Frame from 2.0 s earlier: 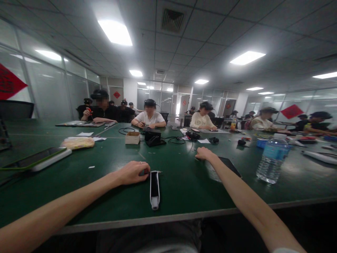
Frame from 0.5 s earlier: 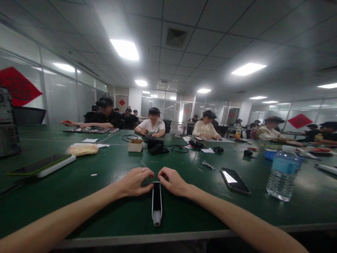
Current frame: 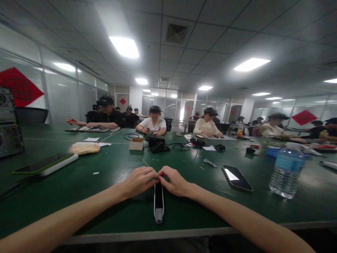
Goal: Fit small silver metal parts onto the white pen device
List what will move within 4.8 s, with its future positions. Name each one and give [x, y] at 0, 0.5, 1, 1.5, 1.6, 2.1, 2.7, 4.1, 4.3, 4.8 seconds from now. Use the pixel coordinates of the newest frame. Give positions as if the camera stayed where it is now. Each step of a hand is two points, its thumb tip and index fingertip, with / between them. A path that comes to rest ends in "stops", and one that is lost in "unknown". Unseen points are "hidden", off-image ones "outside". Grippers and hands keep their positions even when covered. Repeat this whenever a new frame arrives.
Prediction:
white pen device with black screen: [159, 201] [159, 201] [159, 199] [158, 199] [159, 199] [159, 197] [158, 196] [169, 193] [168, 192] [159, 196]
left hand: [157, 181]/[157, 179] [153, 177]/[155, 176] [148, 182]/[149, 182] [151, 183]/[149, 182] [151, 183]/[150, 182] [151, 181]/[149, 182] [153, 181]/[150, 181] [152, 182]/[152, 182] stops
right hand: [160, 179]/[159, 180] [160, 181]/[158, 179] [165, 179]/[169, 181] [166, 183]/[166, 184] [166, 182]/[166, 184] [165, 181]/[165, 183] [166, 181]/[165, 182] [166, 178]/[166, 180] [166, 178]/[166, 180] [165, 181]/[164, 182]

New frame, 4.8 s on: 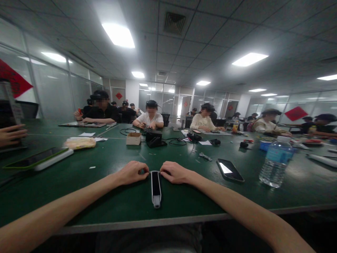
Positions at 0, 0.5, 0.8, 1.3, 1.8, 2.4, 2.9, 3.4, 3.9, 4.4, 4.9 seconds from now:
right hand: [162, 174]/[161, 175] [162, 174]/[163, 173] [175, 159]/[174, 159] [192, 151]/[192, 148] unknown

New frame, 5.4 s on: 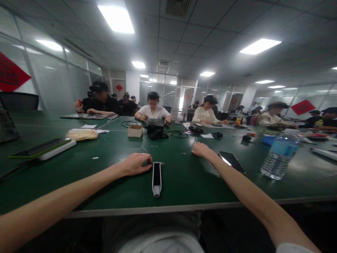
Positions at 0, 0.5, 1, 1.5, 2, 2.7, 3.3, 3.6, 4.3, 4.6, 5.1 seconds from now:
small silver metal pin: hidden [186, 147] [150, 154] [153, 155] [147, 160] [148, 165] [151, 163] stops
left hand: [151, 166]/[151, 164] [150, 167]/[151, 164] [149, 157]/[149, 156] [151, 157]/[152, 156] [145, 162]/[146, 160] [146, 165]/[147, 163] [148, 166]/[149, 163] [148, 166]/[149, 164] [151, 165]/[150, 165] [152, 164]/[149, 166] [153, 162]/[148, 167]
right hand: [194, 151]/[195, 150] [187, 146]/[188, 146] [151, 153]/[151, 156] [153, 154]/[152, 156] [171, 158]/[169, 159] [171, 162]/[170, 162] [168, 165]/[167, 166] stops

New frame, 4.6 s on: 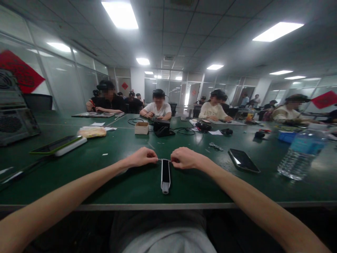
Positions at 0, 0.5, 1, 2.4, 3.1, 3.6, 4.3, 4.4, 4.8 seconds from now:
right hand: [175, 164]/[175, 164] [174, 163]/[175, 164] [173, 163]/[174, 164] [171, 161]/[173, 159] [204, 147]/[201, 145] [193, 151]/[191, 151] [192, 151]/[194, 151] [193, 150]/[194, 151] [207, 142]/[206, 141]

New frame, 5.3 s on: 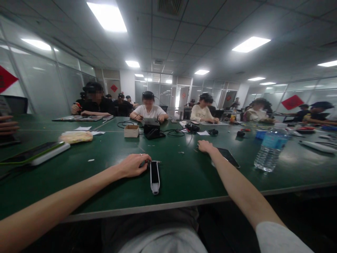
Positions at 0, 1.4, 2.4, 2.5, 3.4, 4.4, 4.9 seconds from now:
small silver metal bracket: [199, 147] [150, 158] [140, 158] [138, 155] [141, 163] hidden hidden
left hand: [146, 165]/[151, 162] [150, 161]/[150, 158] [142, 159]/[143, 157] [139, 157]/[142, 155] [144, 158]/[144, 159] [143, 164]/[147, 162] [145, 165]/[146, 164]
right hand: [199, 146]/[198, 143] [156, 150]/[157, 150] [158, 157]/[158, 157] [159, 157]/[158, 157] [163, 165]/[165, 165] [161, 161]/[166, 161] [198, 145]/[196, 143]

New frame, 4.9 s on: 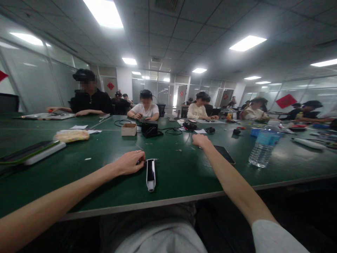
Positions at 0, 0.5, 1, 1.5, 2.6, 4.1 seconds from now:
right hand: [195, 143]/[194, 141] [200, 144]/[197, 142] [197, 146]/[195, 144] [196, 146]/[196, 144] [188, 146]/[188, 145] [157, 163]/[155, 160]

